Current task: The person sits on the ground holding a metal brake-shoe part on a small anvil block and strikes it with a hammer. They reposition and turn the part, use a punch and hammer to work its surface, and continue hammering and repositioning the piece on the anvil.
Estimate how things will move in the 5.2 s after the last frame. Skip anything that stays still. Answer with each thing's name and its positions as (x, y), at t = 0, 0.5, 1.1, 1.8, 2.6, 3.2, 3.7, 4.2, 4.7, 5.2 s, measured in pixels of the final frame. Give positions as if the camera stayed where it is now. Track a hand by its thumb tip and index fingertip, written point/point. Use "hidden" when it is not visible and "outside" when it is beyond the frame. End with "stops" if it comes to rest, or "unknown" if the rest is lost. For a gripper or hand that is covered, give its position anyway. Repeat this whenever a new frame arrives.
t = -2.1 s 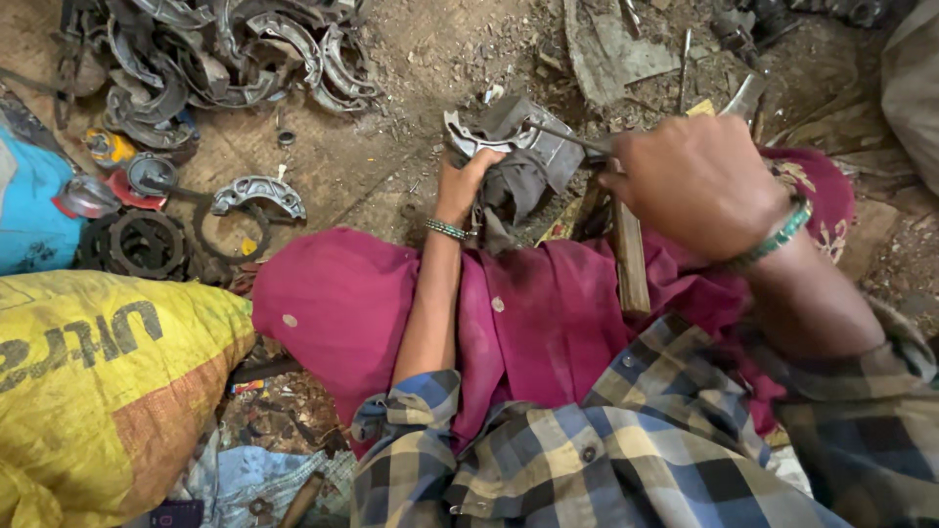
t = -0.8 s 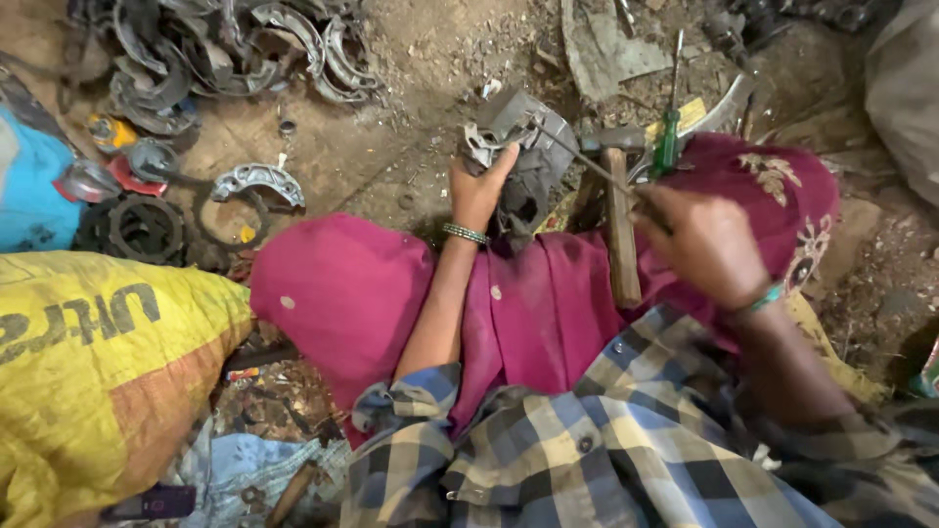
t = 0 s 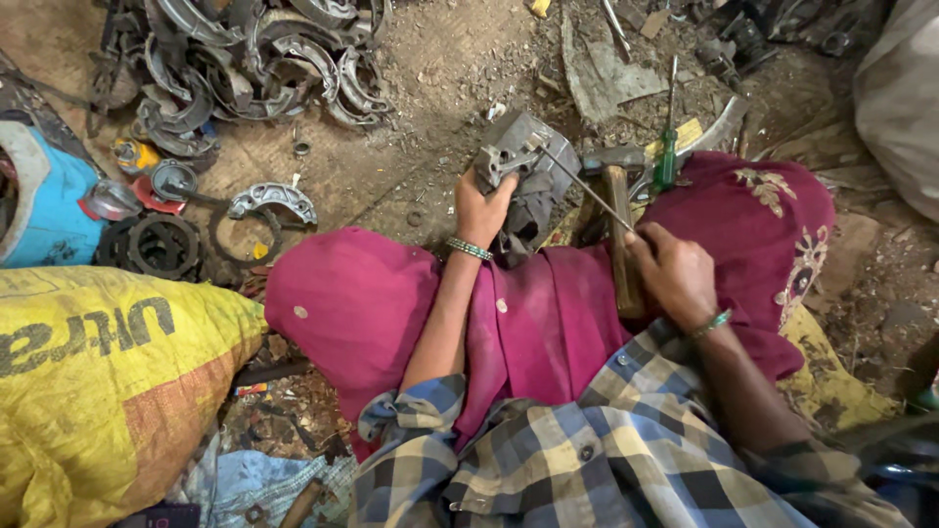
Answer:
curved metal brake shoe: (509, 157) (511, 166) (498, 163) (504, 155) (492, 170) (502, 164) (496, 171) (480, 163) (490, 158) (496, 170)
long dark-handled screwdriver: (602, 204) (606, 227) (599, 237) (591, 202) (600, 230) (601, 208) (597, 236) (574, 222) (579, 220) (603, 210)
dark grey rag: (525, 213) (518, 220) (511, 212) (537, 205) (500, 210) (522, 210) (509, 216) stops
left hand: (513, 175)/(508, 164) (505, 190)/(504, 176) (492, 179)/(487, 165) (519, 179)/(509, 162) (486, 183)/(484, 172) (511, 176)/(499, 165) (492, 188)/(484, 174) (495, 177)/(487, 173) (495, 179)/(486, 170) (506, 188)/(491, 167)
right hand: (629, 237)/(639, 234) (638, 265)/(639, 284) (641, 274)/(643, 301) (613, 254)/(631, 253) (633, 266)/(634, 287) (621, 255)/(651, 252) (618, 276)/(622, 296) (600, 257)/(606, 276) (603, 249)/(609, 254) (629, 242)/(644, 255)

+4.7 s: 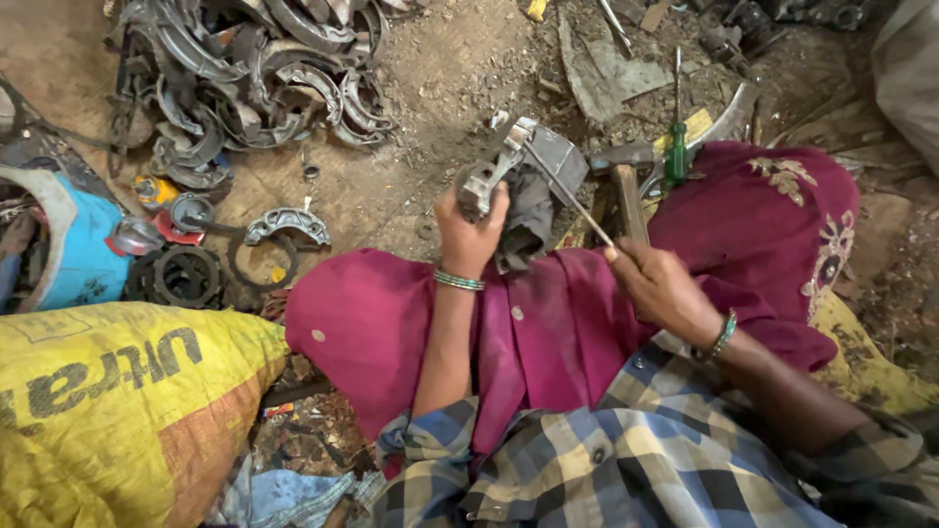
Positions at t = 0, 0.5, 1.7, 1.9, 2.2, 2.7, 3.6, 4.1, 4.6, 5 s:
curved metal brake shoe: (496, 166) (502, 179) (471, 179) (475, 178) (462, 163) (460, 163) (444, 156) (457, 163) (464, 157) (486, 165)
long dark-handled screwdriver: (590, 221) (614, 209) (588, 221) (592, 223) (591, 203) (553, 223) (537, 211) (528, 231) (516, 207) (561, 239)
dark grey rag: (525, 220) (523, 227) (425, 247) (427, 260) (473, 232) (498, 222) stops
left hand: (503, 187)/(492, 178) (513, 196)/(497, 175) (467, 185)/(462, 177) (469, 184)/(469, 174) (471, 169)/(461, 165) (477, 169)/(467, 178) (460, 164)/(452, 166) (468, 164)/(465, 173) (472, 158)/(461, 164) (499, 167)/(487, 174)
right hand: (617, 249)/(623, 253) (642, 240)/(659, 252) (614, 251)/(632, 264) (618, 254)/(636, 266) (616, 239)/(631, 245) (576, 263)/(580, 282) (565, 244)/(575, 270) (546, 242)/(552, 268) (523, 201)/(532, 217) (580, 243)/(570, 262)

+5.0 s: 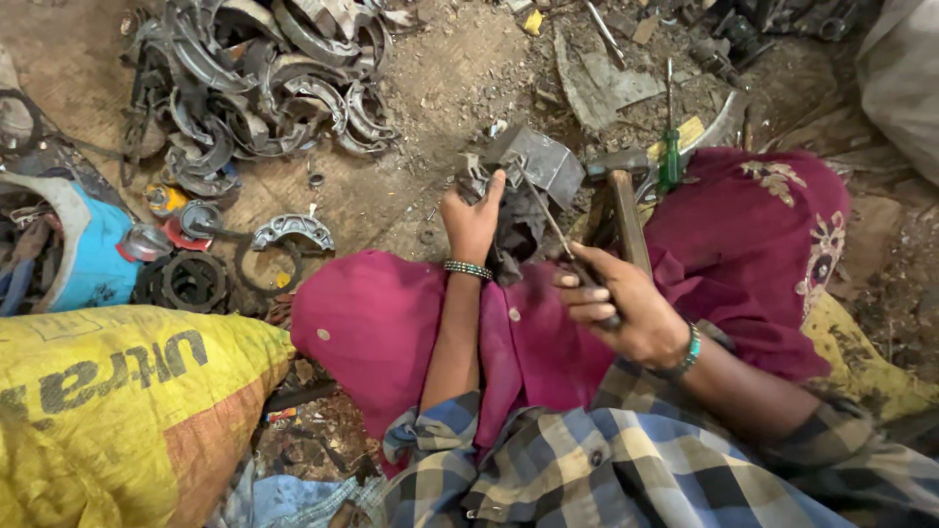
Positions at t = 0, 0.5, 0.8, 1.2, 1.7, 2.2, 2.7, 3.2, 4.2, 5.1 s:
curved metal brake shoe: (487, 173) (495, 182) (498, 174) (499, 166) (501, 168) (500, 170) (508, 177) (502, 169) (502, 173) (501, 165)
long dark-handled screwdriver: (562, 242) (587, 246) (583, 233) (568, 169) (592, 139) (566, 216) (550, 230) (569, 182) (568, 202) (561, 151)
left hand: (500, 175)/(489, 183) (510, 180)/(495, 188) (512, 176)/(487, 191) (514, 177)/(501, 192) (511, 174)/(500, 188) (503, 153)/(486, 178) (517, 176)/(503, 184) (521, 180)/(495, 177) (503, 152)/(486, 184) (512, 164)/(498, 178)
right hand: (580, 247)/(571, 265) (612, 293)/(608, 248) (589, 269)/(590, 258) (621, 127)/(591, 161) (682, 42)/(640, 83) (580, 294)/(585, 288) (502, 289)/(514, 294) (574, 165)/(568, 197) (632, 293)/(620, 294) (621, 100)/(597, 143)

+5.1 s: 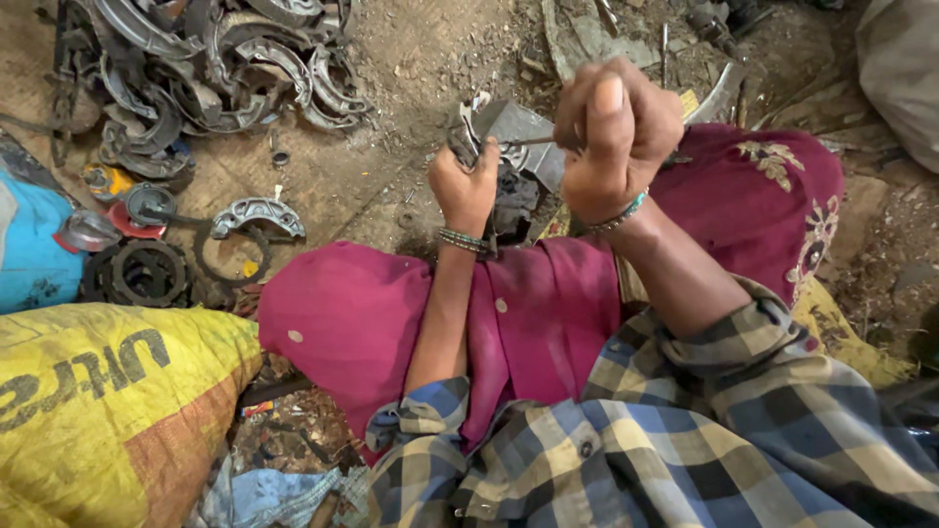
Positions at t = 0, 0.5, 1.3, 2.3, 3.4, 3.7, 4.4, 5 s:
curved metal brake shoe: (481, 139) (477, 136) (457, 143) (490, 135) (492, 131) (489, 126) (508, 152) (498, 152)
long dark-handled screwdriver: (555, 141) (743, 119) (873, 104) (779, 99) stops
wooden-handled hammer: (628, 264) (628, 264) (628, 264) (619, 231) (581, 209) (578, 202) (595, 208) (620, 213)
dark grey rag: (512, 205) (512, 205) (512, 205) (512, 205) (484, 196) (479, 170) (488, 175) (487, 167)
left hand: (493, 138)/(478, 153) (484, 134)/(469, 145) (464, 143)/(451, 156) (499, 138)/(464, 125) (502, 147)/(479, 134) (500, 152)/(477, 135) (490, 190)/(503, 172) (496, 181)/(488, 164)

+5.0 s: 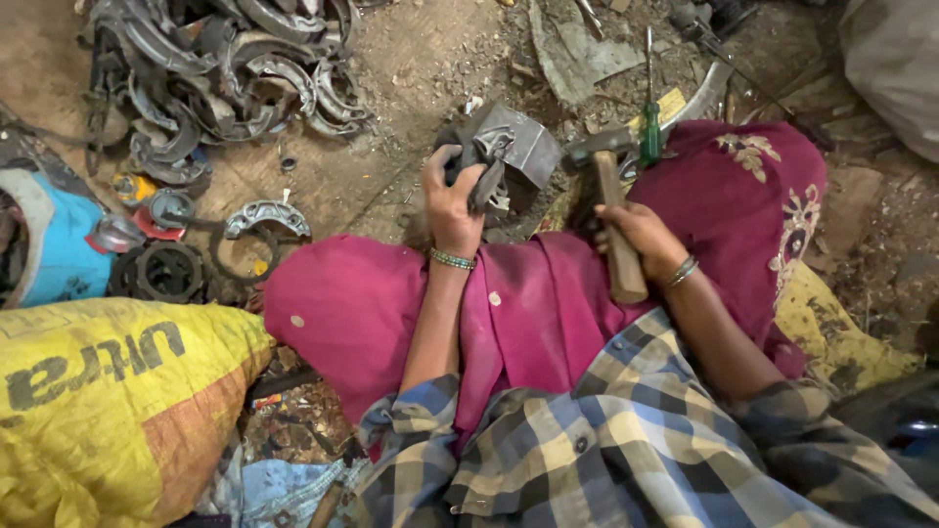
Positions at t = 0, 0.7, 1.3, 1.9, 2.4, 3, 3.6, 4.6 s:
curved metal brake shoe: (491, 154) (540, 200) (556, 183) (555, 165) (487, 153) (503, 157) (514, 153) (518, 148)
wooden-handled hammer: (613, 210) (597, 191) (597, 191) (597, 191) (596, 220) (616, 219) (581, 182) (609, 140)
dark grey rag: (472, 164) (506, 197) (530, 189) (525, 185) (472, 188) (484, 191) (496, 187) (503, 190)
left hand: (491, 181)/(482, 165) (533, 214)/(510, 208) (532, 224)/(545, 196) (535, 205)/(510, 151) (473, 182)/(467, 171) (493, 181)/(486, 179) (506, 173)/(488, 158) (517, 172)/(501, 160)
right hand: (601, 209)/(599, 211) (545, 230)/(540, 200) (542, 228)/(551, 194) (539, 218)/(551, 181) (590, 210)/(618, 165) (597, 179)/(594, 188) (570, 215)/(596, 162) (599, 187)/(627, 131)

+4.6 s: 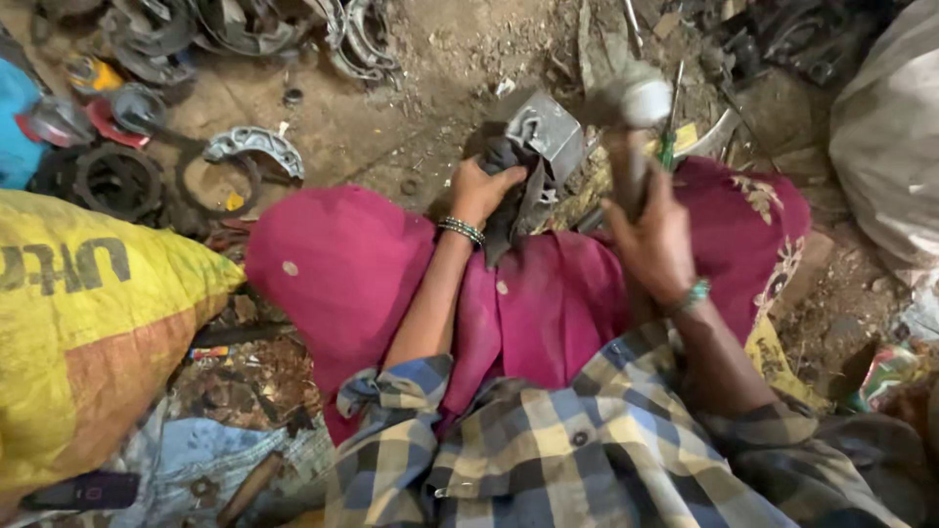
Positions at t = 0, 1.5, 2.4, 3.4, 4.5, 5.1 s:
curved metal brake shoe: (528, 147) (542, 154) (545, 158) (532, 161) outside hidden
wooden-handled hammer: (631, 158) (739, 155) (762, 186) (643, 195) stops
dark grey rag: (508, 183) (525, 196) (528, 211) (497, 193) (449, 170) (509, 173)
left hand: (522, 169)/(508, 154) (540, 190)/(526, 187) (544, 196)/(531, 194) (514, 192)/(508, 158) (446, 153)/(442, 140) (487, 183)/(501, 169)
right hand: (607, 201)/(647, 155) (697, 192)/(731, 163) (670, 214)/(702, 187) (632, 162)/(639, 165) outside (501, 226)/(535, 152)

